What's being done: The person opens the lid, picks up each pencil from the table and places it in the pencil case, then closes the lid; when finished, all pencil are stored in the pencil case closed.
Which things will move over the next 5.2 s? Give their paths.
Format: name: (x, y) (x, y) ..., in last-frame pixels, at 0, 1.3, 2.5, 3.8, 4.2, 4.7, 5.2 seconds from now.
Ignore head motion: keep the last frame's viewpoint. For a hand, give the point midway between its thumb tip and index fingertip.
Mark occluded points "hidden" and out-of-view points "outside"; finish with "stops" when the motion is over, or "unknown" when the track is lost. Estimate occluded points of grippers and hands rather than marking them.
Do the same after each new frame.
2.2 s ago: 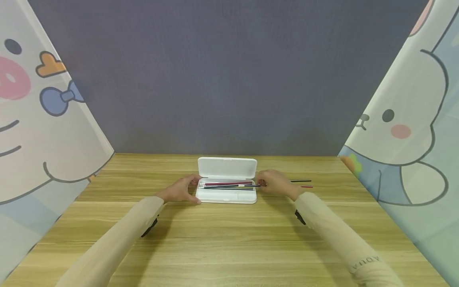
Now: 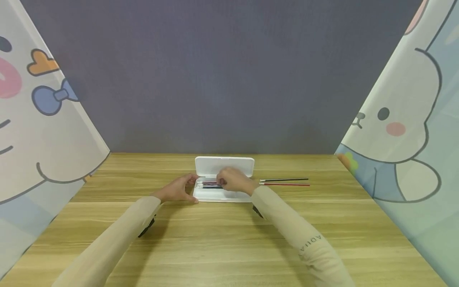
red pencil: (285, 185) (285, 184) (285, 185) (266, 183) (249, 183) (233, 182) (226, 182)
right hand: (220, 187) (266, 186) (283, 188) (264, 187) (249, 186) (231, 185) (222, 184)

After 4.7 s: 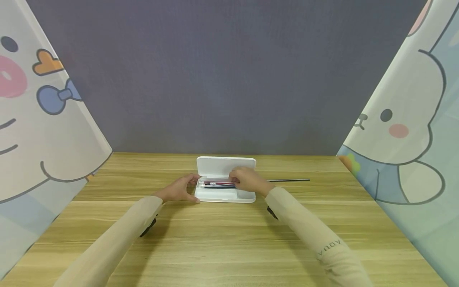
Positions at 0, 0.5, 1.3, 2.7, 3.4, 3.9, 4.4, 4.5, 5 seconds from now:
right hand: (233, 185) (224, 184) (222, 186) (264, 186) (277, 184) stops

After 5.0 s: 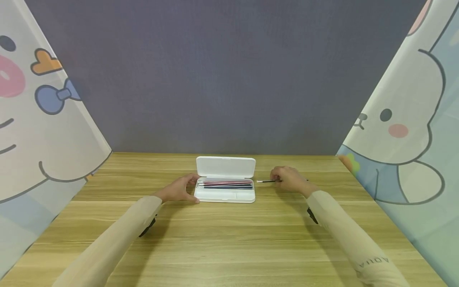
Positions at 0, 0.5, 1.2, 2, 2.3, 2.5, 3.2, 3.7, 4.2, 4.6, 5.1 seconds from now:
black pencil: (283, 181) (271, 181) (244, 185) (228, 184) stops
right hand: (276, 184) (263, 186) (238, 188) (220, 186) (217, 187) (217, 187) (215, 186) (221, 176) (232, 159) (236, 158) (237, 160)

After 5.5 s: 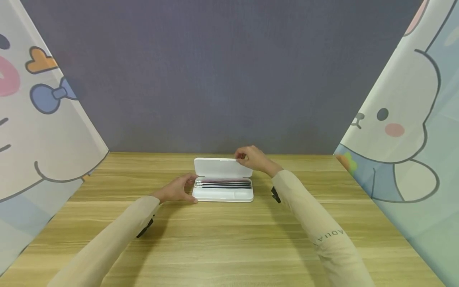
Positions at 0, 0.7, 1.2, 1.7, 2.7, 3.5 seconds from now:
right hand: (235, 162) (234, 173) (235, 187) stops

